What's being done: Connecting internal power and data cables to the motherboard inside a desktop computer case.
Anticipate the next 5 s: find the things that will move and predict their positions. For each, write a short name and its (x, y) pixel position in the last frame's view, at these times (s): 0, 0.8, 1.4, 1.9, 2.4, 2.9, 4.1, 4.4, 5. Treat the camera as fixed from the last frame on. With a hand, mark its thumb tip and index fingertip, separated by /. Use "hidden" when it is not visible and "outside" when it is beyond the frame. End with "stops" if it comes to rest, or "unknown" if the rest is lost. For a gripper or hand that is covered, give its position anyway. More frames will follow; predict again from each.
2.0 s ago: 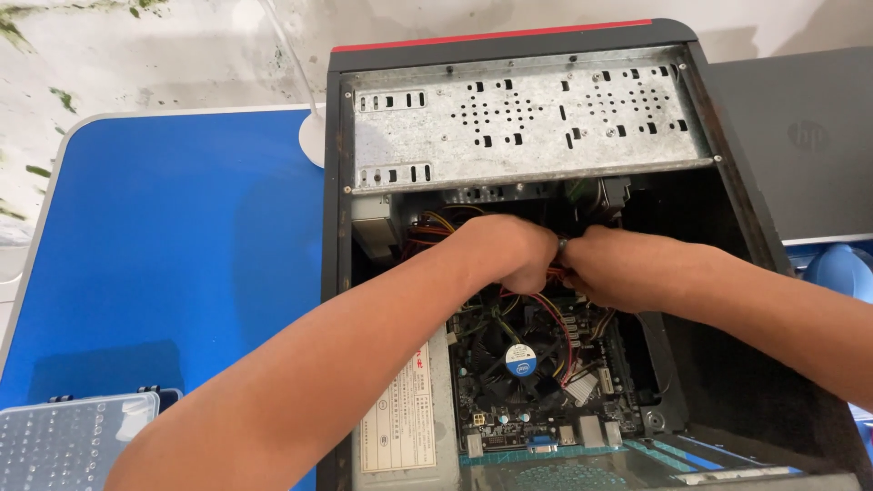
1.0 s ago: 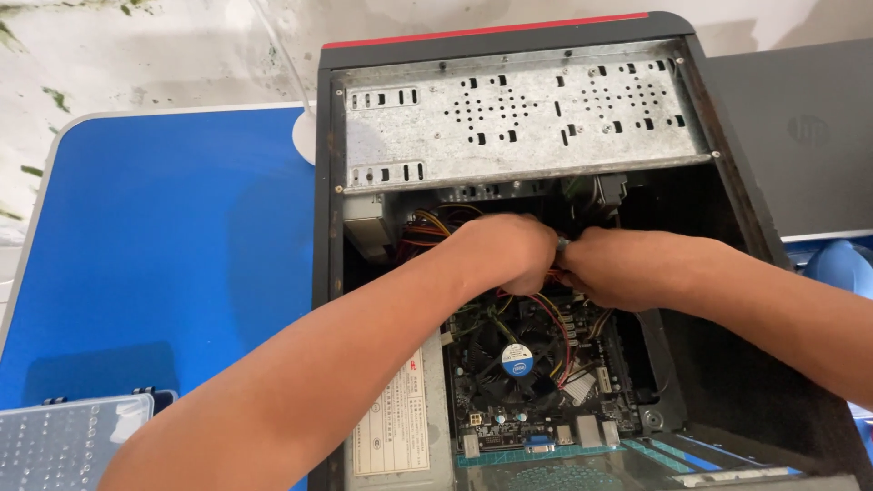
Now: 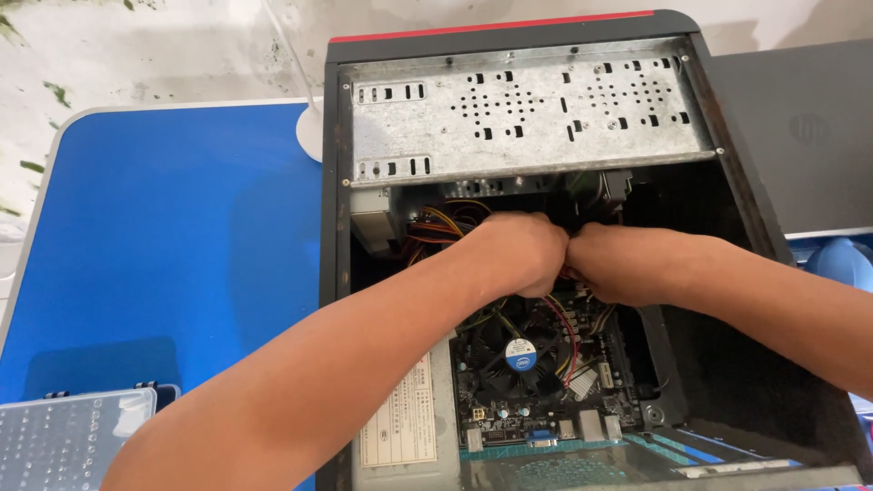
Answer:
left hand: (525, 272)/(518, 271) (523, 269)/(522, 266) (524, 271)/(525, 268) (527, 274)/(524, 267) (517, 267)/(513, 260) (527, 273)/(520, 267) (519, 285)/(500, 278) (521, 283)/(502, 280) (524, 304)/(497, 287)
right hand: (581, 276)/(603, 288) (583, 271)/(597, 278) (587, 276)/(610, 282) (577, 276)/(607, 292) (565, 271)/(595, 281) (573, 276)/(593, 277) (562, 279)/(571, 283) (552, 275)/(567, 280) (569, 271)/(569, 270)

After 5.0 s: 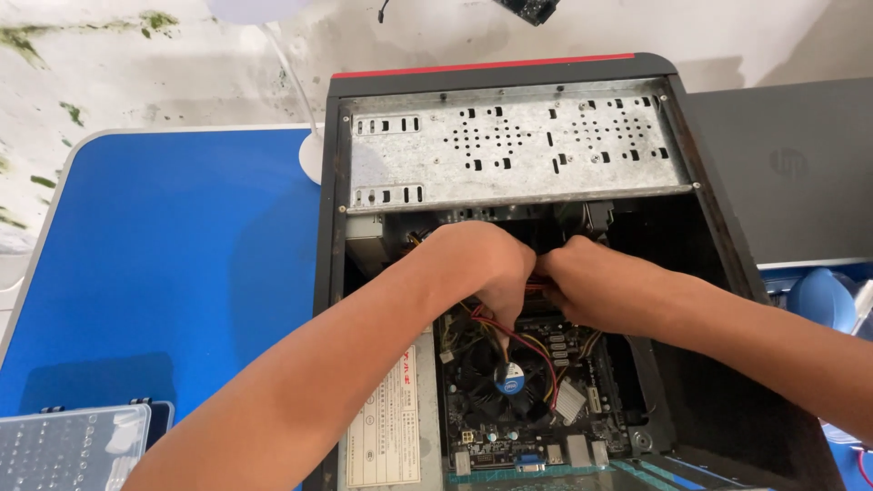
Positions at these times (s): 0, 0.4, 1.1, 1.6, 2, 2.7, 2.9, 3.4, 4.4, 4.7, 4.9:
left hand: (507, 328)/(484, 311) (500, 345)/(474, 318) (467, 341)/(490, 313) (496, 336)/(495, 315) (487, 326)/(487, 325) (488, 326)/(492, 323) (490, 324)/(498, 319) (487, 321)/(499, 316) (490, 319)/(499, 317) (494, 321)/(497, 323) (489, 323)/(498, 324)
right hand: (555, 295)/(556, 295) (542, 297)/(541, 298) (547, 296)/(535, 295) (553, 302)/(552, 301) (548, 302)/(551, 305) (545, 302)/(551, 303) (548, 299)/(555, 300) (550, 298)/(556, 301) (553, 301)/(566, 310) stops

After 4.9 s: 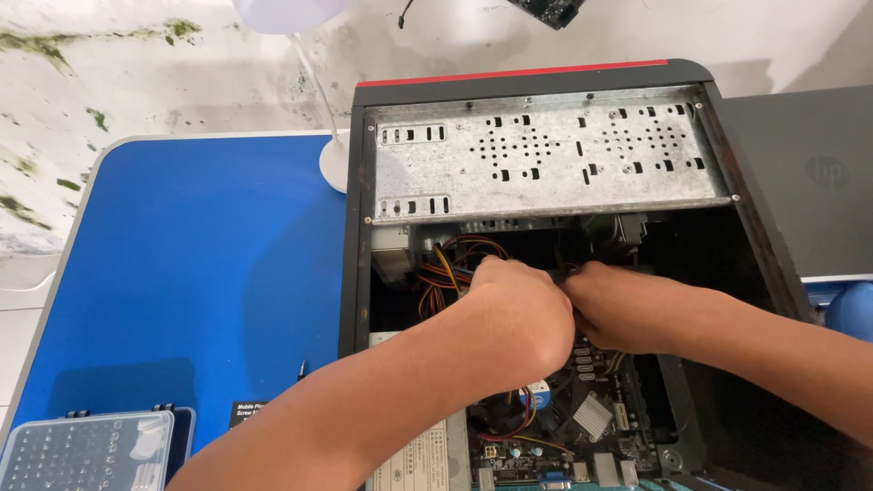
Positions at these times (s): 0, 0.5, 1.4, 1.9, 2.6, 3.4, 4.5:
multicolored power cable bundle: (572, 303) (570, 303) (564, 302) (567, 302) (574, 300) (471, 261) (482, 266)
thin front-panel connector wires: (615, 361) (615, 361) (615, 361) (615, 361) (615, 361) (622, 338) (617, 324)
left hand: (514, 339)/(523, 338) (518, 329)/(529, 320) (517, 339)/(531, 304) (521, 336)/(535, 304) (530, 350)/(537, 309) (547, 326)/(561, 308) (564, 313)/(580, 318)
right hand: (574, 318)/(596, 328) (575, 317)/(591, 321) (597, 321)/(594, 306) (594, 314)/(587, 304) (596, 334)/(596, 319) (603, 316)/(628, 333) (663, 334)/(623, 348)

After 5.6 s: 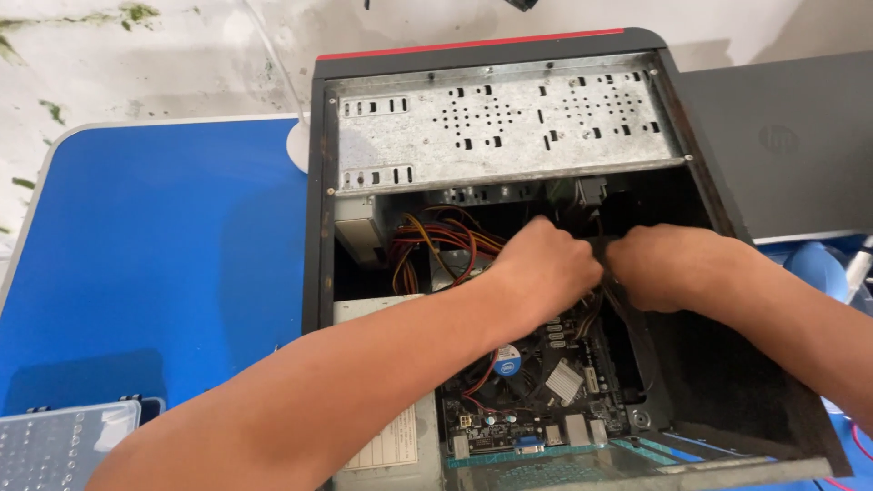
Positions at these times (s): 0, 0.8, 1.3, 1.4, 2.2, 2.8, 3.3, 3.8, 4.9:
thin front-panel connector wires: (595, 292) (586, 281) (574, 284) (573, 285) (583, 280) (569, 289) (570, 287) (572, 288) (578, 271)
left hand: (562, 278)/(558, 301) (539, 238)/(544, 246) (530, 261)/(550, 259) (521, 263)/(537, 258) (537, 286)/(536, 287) (542, 294)/(525, 275) (544, 296)/(527, 270) (548, 295)/(529, 268) (548, 288)/(526, 286)
right hand: (639, 282)/(637, 292) (596, 311)/(618, 299) (592, 309)/(567, 302) (593, 313)/(578, 310) (586, 291)/(597, 300) (574, 290)/(567, 295) (573, 291)/(574, 293) (578, 293)/(576, 291) (577, 280)/(565, 294)

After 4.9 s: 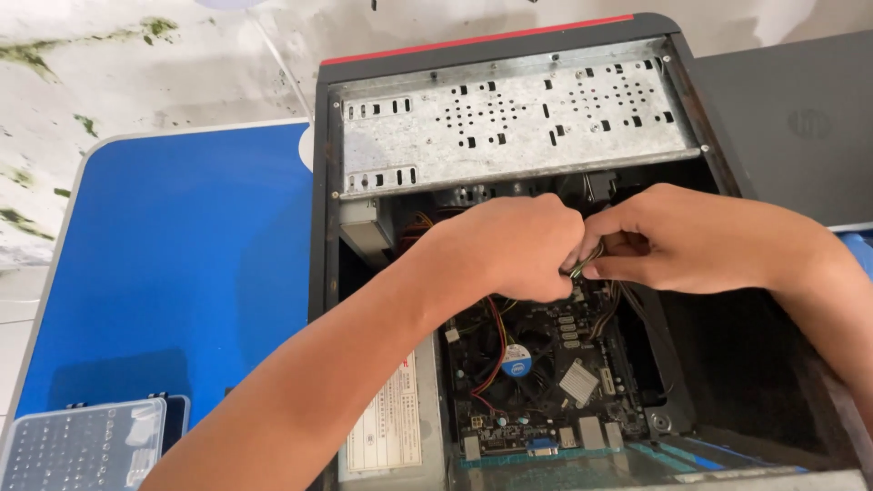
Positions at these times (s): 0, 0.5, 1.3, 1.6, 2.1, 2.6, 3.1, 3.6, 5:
thin front-panel connector wires: (589, 265) (583, 264) (592, 268) (593, 263) (592, 262) (599, 242) (603, 245) (607, 235) (600, 218)
left hand: (557, 282)/(534, 280) (566, 272)/(540, 275) (572, 263)/(553, 268) (577, 266)/(548, 273) (572, 272)/(524, 253) (585, 240)/(568, 255) (584, 234)/(565, 256) (594, 227)/(565, 253) (585, 196)/(567, 218)
right hand: (588, 273)/(576, 288) (589, 262)/(579, 280) (591, 261)/(597, 279) (589, 258)/(591, 274) (587, 260)/(598, 284) (598, 236)/(610, 270) (595, 240)/(609, 269) (605, 223)/(598, 240) (602, 227)/(629, 231)

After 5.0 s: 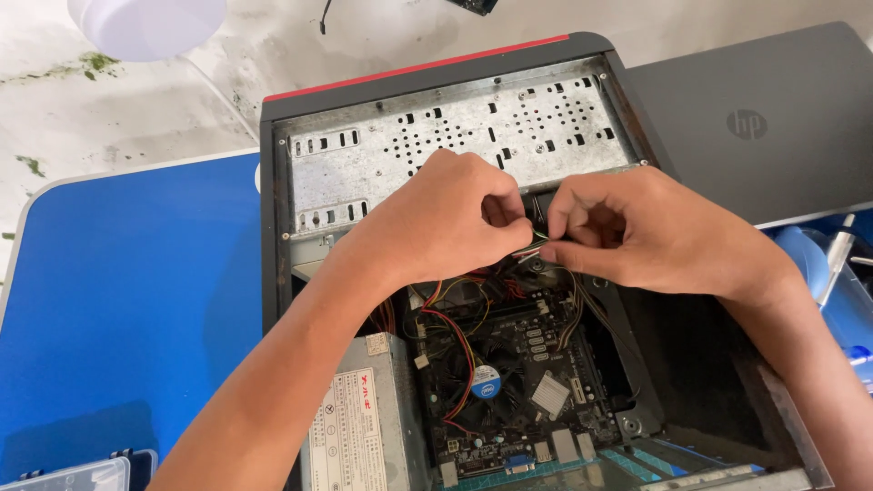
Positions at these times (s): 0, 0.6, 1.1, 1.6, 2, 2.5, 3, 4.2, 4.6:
thin front-panel connector wires: (540, 247) (537, 251) (534, 255) (537, 257) (541, 252) (534, 229) (540, 234) (537, 233) (537, 227)
left hand: (523, 228)/(509, 249) (535, 272)/(512, 280) (518, 264)/(513, 268) (526, 261)/(527, 262) (527, 237)/(543, 243) (516, 218)/(537, 217) (520, 216)/(537, 221) (522, 212)/(539, 213) (517, 213)/(534, 209)
right hand: (544, 254)/(569, 257) (544, 253)/(541, 266) (543, 253)/(533, 264) (543, 250)/(537, 266) (547, 243)/(552, 266) (543, 287)/(520, 264) (546, 272)/(535, 264) (546, 270)/(538, 261) (546, 242)/(549, 244)

